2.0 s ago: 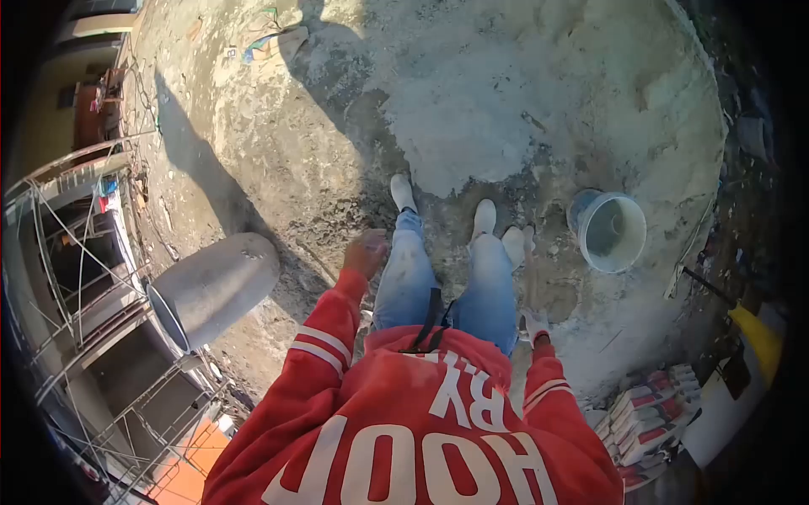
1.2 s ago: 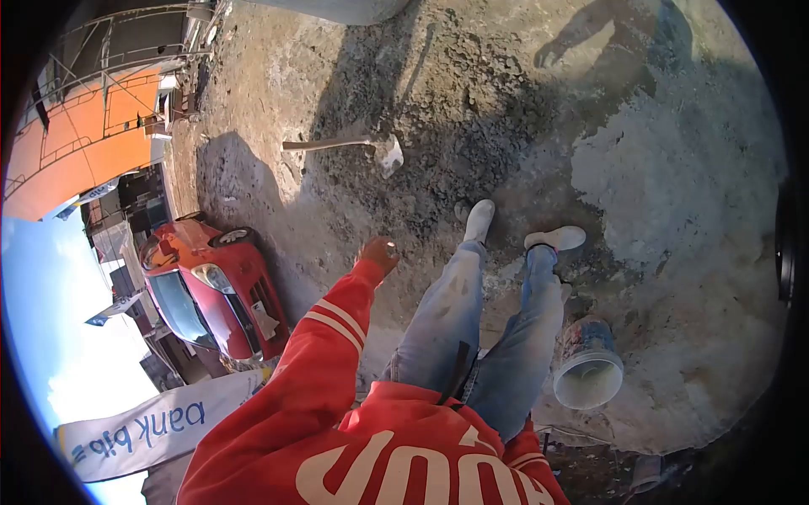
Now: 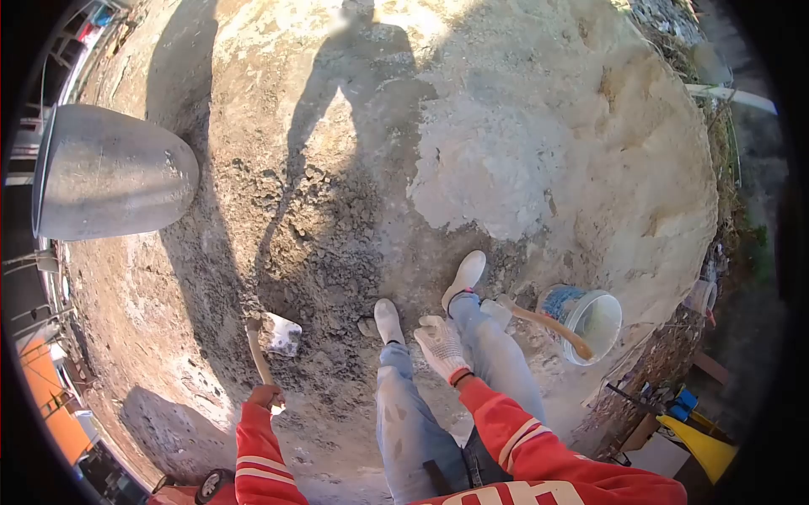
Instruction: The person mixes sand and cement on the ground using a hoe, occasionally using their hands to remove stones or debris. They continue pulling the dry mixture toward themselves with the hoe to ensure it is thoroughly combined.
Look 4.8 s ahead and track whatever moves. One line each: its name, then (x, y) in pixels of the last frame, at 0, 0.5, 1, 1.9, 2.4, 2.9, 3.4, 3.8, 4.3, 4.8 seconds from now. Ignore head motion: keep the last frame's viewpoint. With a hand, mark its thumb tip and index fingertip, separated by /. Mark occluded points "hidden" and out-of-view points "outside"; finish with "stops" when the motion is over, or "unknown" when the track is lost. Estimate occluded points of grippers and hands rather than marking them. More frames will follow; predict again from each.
hoe with pale wooden handle: (259, 353) (462, 276) (692, 204) (613, 170) (545, 186) (564, 171) (560, 168) (489, 191) (542, 160) (560, 196)
left hand: (278, 388)/(278, 389) (449, 389)/(434, 366) (659, 216)/(659, 202) (581, 161)/(580, 154) (550, 163)/(532, 172) (601, 184)/(596, 179) (574, 176)/(569, 170) (515, 192)/(514, 182) (580, 174)/(577, 170) (572, 206)/(568, 200)
right hand: (416, 335)/(423, 323) (465, 258)/(461, 261) (700, 182)/(698, 186) (601, 153)/(597, 155) (538, 166)/(535, 170) (556, 180)/(554, 191) (556, 165)/(547, 176) (443, 178)/(433, 187) (507, 176)/(505, 187) (549, 201)/(543, 210)

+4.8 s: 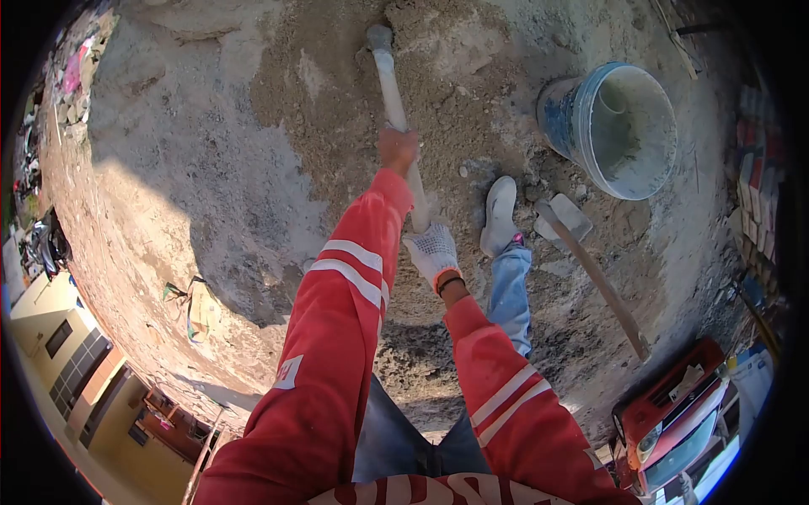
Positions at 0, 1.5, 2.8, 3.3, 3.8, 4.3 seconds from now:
hoe with pale wooden handle: (397, 120) (327, 207) (302, 255) (404, 345) (248, 154) (313, 160)
left hand: (413, 129)/(402, 132) (351, 212)/(336, 209) (325, 255)/(310, 256) (400, 321)/(397, 325) (254, 143)/(246, 147) (338, 175)/(305, 165)
right hand: (406, 236)/(421, 229) (367, 324)/(385, 311) (354, 336)/(366, 322) (484, 391)/(492, 374) (336, 241)/(347, 222) (340, 259)/(362, 246)

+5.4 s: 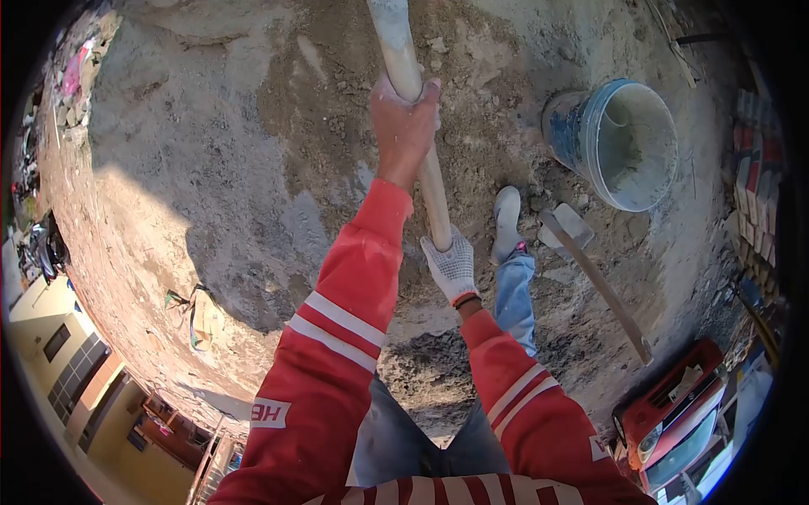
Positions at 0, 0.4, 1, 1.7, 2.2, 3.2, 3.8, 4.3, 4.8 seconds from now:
hoe with pale wooden handle: (408, 88) (448, 158) (433, 319) (383, 177) (404, 224) (399, 201) (403, 265) (462, 236) (468, 235)
left hand: (437, 85)/(422, 75) (458, 156)/(445, 152) (440, 347)/(433, 344) (394, 170)/(383, 178) (412, 252)/(401, 246) (414, 209)/(397, 200) (417, 300)/(408, 291) (426, 238)/(413, 211) (400, 209)/(387, 187)
right hand: (424, 240)/(438, 234) (435, 269)/(440, 273) (411, 419)/(420, 420) (389, 292)/(405, 284) (404, 357)/(414, 357) (389, 323)/(394, 327) (414, 386)/(424, 383) (456, 342)/(467, 340) (457, 342)/(462, 345)

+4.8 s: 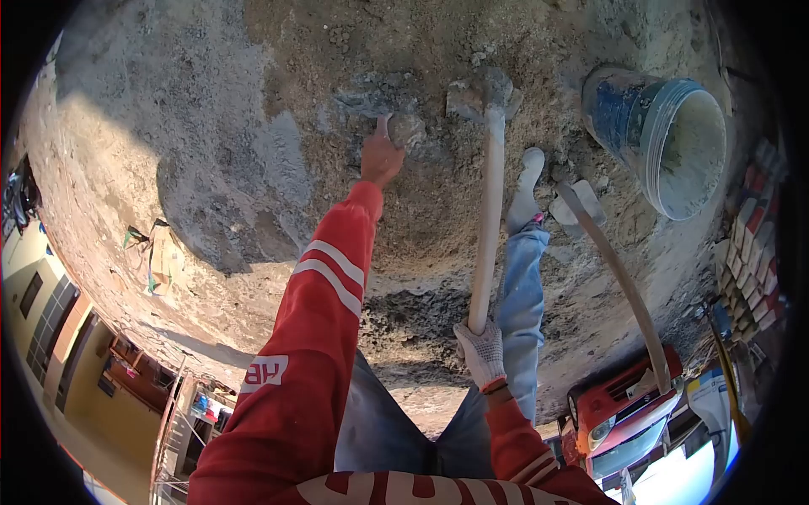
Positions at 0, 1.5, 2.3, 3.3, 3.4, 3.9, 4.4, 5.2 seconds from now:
hoe with pale wooden handle: (490, 196) (489, 199) (469, 205) (191, 228) (207, 228) (235, 219) (346, 234) (371, 246)
gray stone lump: (404, 129) (361, 161) hidden hidden hidden hidden hidden hidden
left hand: (407, 148)/(393, 117) (336, 186)/(340, 182) (393, 204)/(388, 188) (195, 209)/(200, 215) (222, 210)/(225, 217) (253, 212)/(247, 219) (381, 257)/(362, 251) (290, 218)/(277, 202)
right hand: (457, 325)/(463, 329) (460, 327)/(464, 329) (443, 324)/(447, 328) (232, 263)/(235, 238) (242, 270)/(248, 246) (297, 293)/(310, 280) (378, 361)/(386, 367) (388, 362)/(396, 359)

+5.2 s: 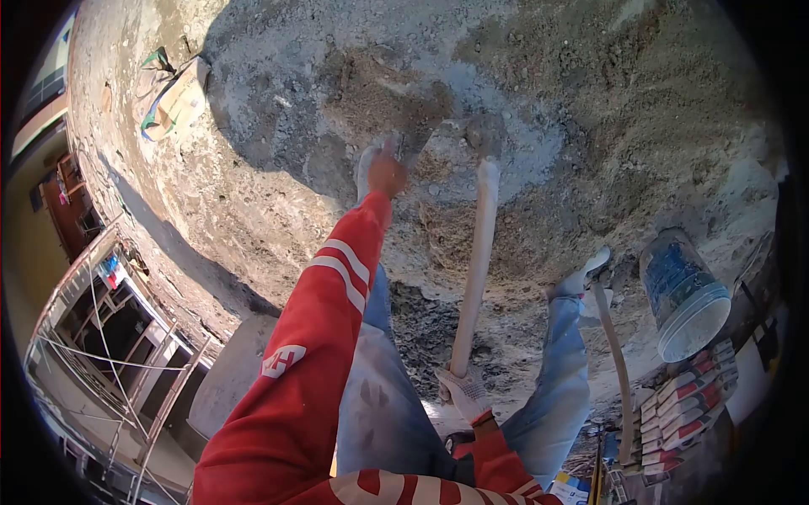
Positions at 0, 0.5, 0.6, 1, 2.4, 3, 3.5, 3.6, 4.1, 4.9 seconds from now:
hoe with pale wooden handle: (480, 252) (482, 248) (481, 255) (476, 249) (554, 76) (493, 345) (536, 241) (575, 137) (530, 233) (606, 89)
left hand: (397, 164)/(392, 137) (388, 161)/(384, 170) (348, 147)/(348, 164) (154, 134)/(134, 129) (561, 97)/(531, 74) (496, 295)/(490, 296) (573, 210)/(558, 206) (627, 97)/(611, 90) (530, 235)/(514, 226) (630, 103)/(616, 97)
right hand: (438, 370)/(444, 370) (434, 372)/(441, 371) (434, 373)/(441, 370) (425, 372)/(432, 369) (535, 225)/(547, 214) (508, 453)/(524, 440) (537, 380)/(552, 365) (545, 318)/(559, 306) (493, 379)/(504, 370) (583, 269)/(597, 261)

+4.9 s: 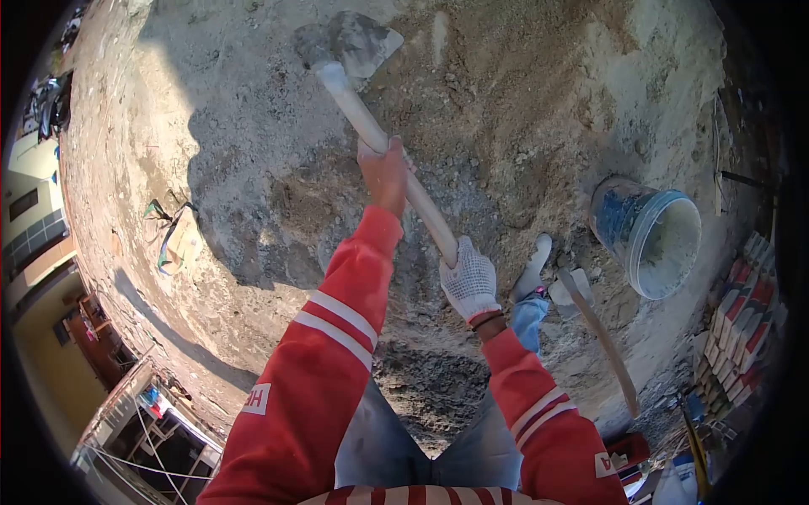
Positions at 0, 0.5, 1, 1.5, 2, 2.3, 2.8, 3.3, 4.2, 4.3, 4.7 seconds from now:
hoe with pale wooden handle: (377, 141) (423, 188) (452, 380) (506, 8) (482, 190) (454, 300) (441, 298) (433, 303) (465, 314) (502, 286) (426, 354)
left hand: (397, 136)/(388, 140) (429, 189)/(412, 183) (437, 343)/(432, 347) outside (489, 201)/(474, 192) (459, 321)/(444, 306) (448, 310)/(441, 302) (444, 301)/(440, 302) (493, 347)/(484, 343) (524, 295)/(515, 294) (433, 368)/(427, 367)
right hand: (445, 261)/(459, 250) (439, 303)/(454, 296) (519, 449)/(530, 437) (500, 153)/(512, 150) (467, 299)/(478, 298) (434, 410)/(446, 406) (418, 398)/(419, 405) (400, 390)/(408, 391) (416, 396)/(425, 392) (444, 373)/(451, 369) (374, 428)/(376, 430)

